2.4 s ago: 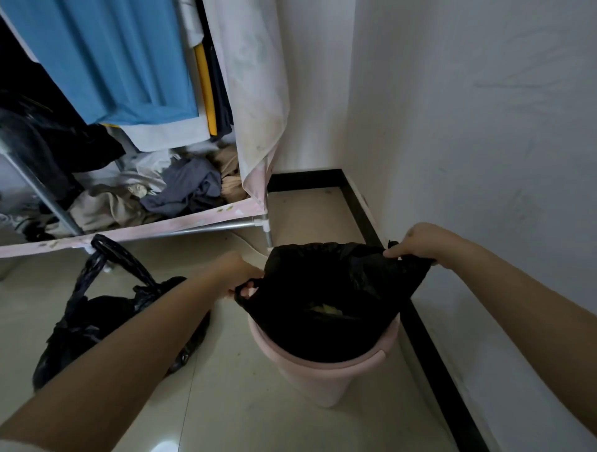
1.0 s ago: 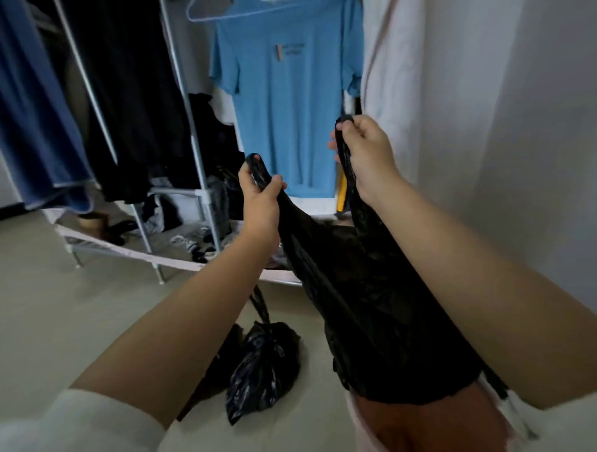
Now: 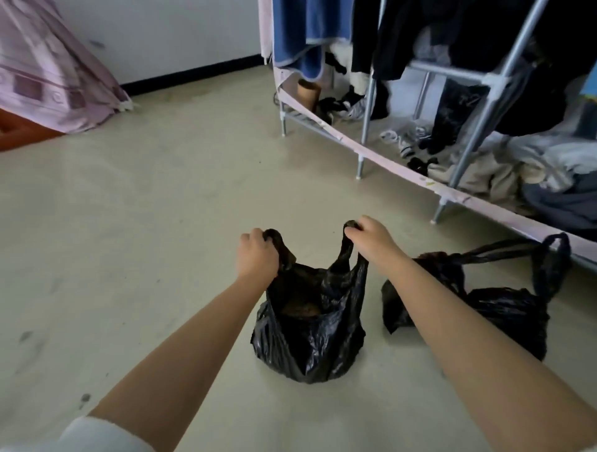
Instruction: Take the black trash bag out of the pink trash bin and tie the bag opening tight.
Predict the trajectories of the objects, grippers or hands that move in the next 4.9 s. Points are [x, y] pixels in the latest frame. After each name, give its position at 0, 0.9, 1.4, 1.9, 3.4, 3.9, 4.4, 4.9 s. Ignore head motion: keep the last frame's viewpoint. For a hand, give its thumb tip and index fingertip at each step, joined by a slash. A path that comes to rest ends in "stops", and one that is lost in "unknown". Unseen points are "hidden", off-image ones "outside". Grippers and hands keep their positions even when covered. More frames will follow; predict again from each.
black trash bag: [308, 322] [327, 349] [312, 345] [309, 354] [316, 359] [314, 358] [320, 361] [323, 356]
left hand: [261, 237]/[263, 239] [285, 305]/[286, 281] [229, 307]/[246, 315] [241, 313]/[250, 302] [278, 313]/[294, 324] [287, 330]/[286, 330] [280, 331]/[275, 326] [259, 307]/[284, 317]
right hand: [346, 229]/[358, 234] [334, 267]/[330, 282] [314, 264]/[308, 269] [316, 287]/[313, 290] [300, 323]/[299, 329] [313, 317]/[309, 316] [303, 291]/[298, 306] [322, 270]/[319, 276]

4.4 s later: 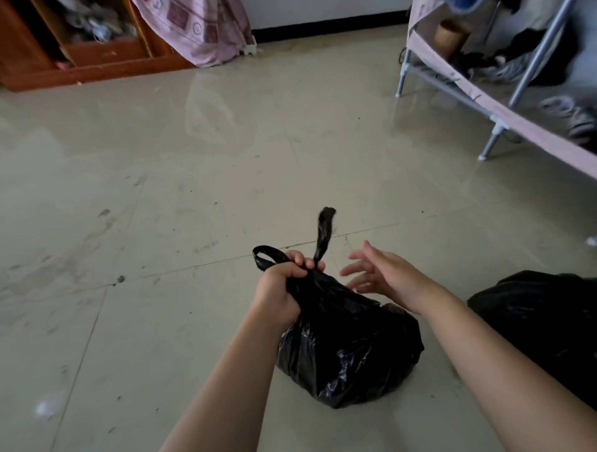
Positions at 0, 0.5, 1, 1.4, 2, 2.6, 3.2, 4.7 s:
black trash bag: [347, 343] [355, 339] [340, 353] [345, 362] [354, 365] [357, 371] [361, 368] [365, 400]
left hand: [307, 280]/[300, 268] [291, 241]/[315, 258] [217, 298]/[220, 316] [264, 329]/[272, 317] [314, 312]/[315, 307] [325, 325]/[325, 316] [322, 309]/[328, 294] [365, 314]/[362, 328]
right hand: [357, 243]/[343, 260] [394, 228]/[388, 230] [418, 260]/[423, 278] [390, 315]/[383, 315] [388, 312]/[378, 301] [409, 330]/[425, 338] [400, 304]/[397, 307] [388, 298]/[389, 297]

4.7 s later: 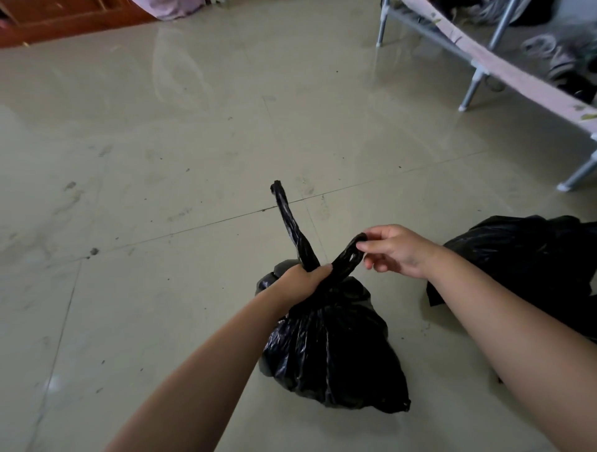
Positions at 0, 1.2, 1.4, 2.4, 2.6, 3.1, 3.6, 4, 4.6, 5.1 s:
black trash bag: [331, 343] [315, 302] [321, 308] [338, 356] [347, 360] [342, 357] stops
left hand: [332, 265]/[331, 279] [303, 285]/[310, 277] [309, 298]/[317, 284] [294, 283]/[295, 274] [310, 302]/[317, 302] [308, 284]/[315, 283] [316, 288]/[323, 284] [308, 300]/[307, 292] [301, 266]/[312, 279] [279, 306]/[279, 317]
right hand: [353, 247]/[353, 246] [364, 311]/[354, 310] [361, 259]/[344, 259] [330, 295]/[318, 289] [346, 304]/[352, 308] [339, 298]/[346, 304] [338, 322]/[341, 326] [345, 270]/[329, 267] [336, 285]/[326, 288] [351, 298]/[343, 296]

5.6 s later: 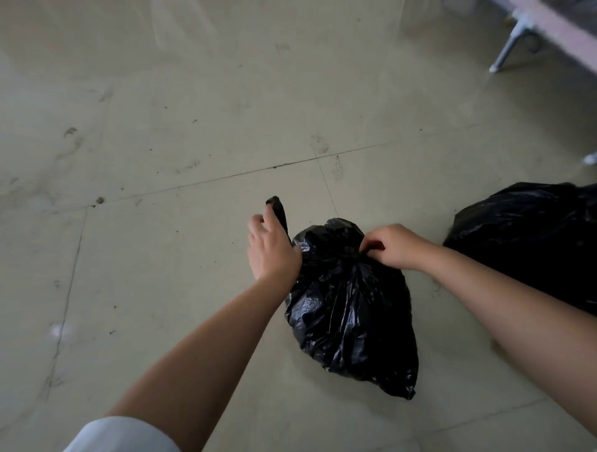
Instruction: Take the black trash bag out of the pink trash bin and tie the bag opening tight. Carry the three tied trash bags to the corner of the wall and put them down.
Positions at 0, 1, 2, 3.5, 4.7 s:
black trash bag: [353, 308] [367, 316] [502, 304] [458, 288] hidden
black trash bag: [522, 228] [522, 228] [522, 228] [533, 242] outside
left hand: [293, 245]/[270, 209] [375, 221]/[385, 208] outside [591, 176]/[580, 186] unknown
right hand: [368, 250]/[356, 249] [434, 238]/[427, 220] outside outside unknown

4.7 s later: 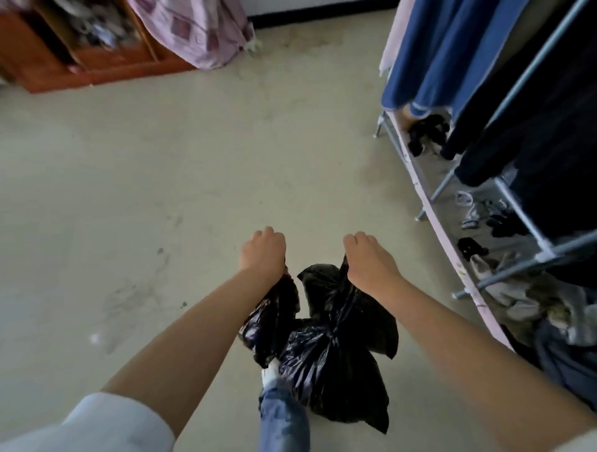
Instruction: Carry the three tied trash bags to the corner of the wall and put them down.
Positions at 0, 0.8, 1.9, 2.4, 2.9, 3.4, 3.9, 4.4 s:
black trash bag: [271, 319] [263, 62] outside outside outside outside outside outside
black trash bag: [345, 303] [296, 68] outside outside outside outside outside outside
black trash bag: [336, 375] [307, 53] outside outside outside outside outside outside
left hand: [270, 252]/[273, 241] [265, 21]/[268, 22] outside outside outside outside outside outside
right hand: [360, 258]/[346, 250] [317, 15]/[309, 16] outside outside outside outside outside outside

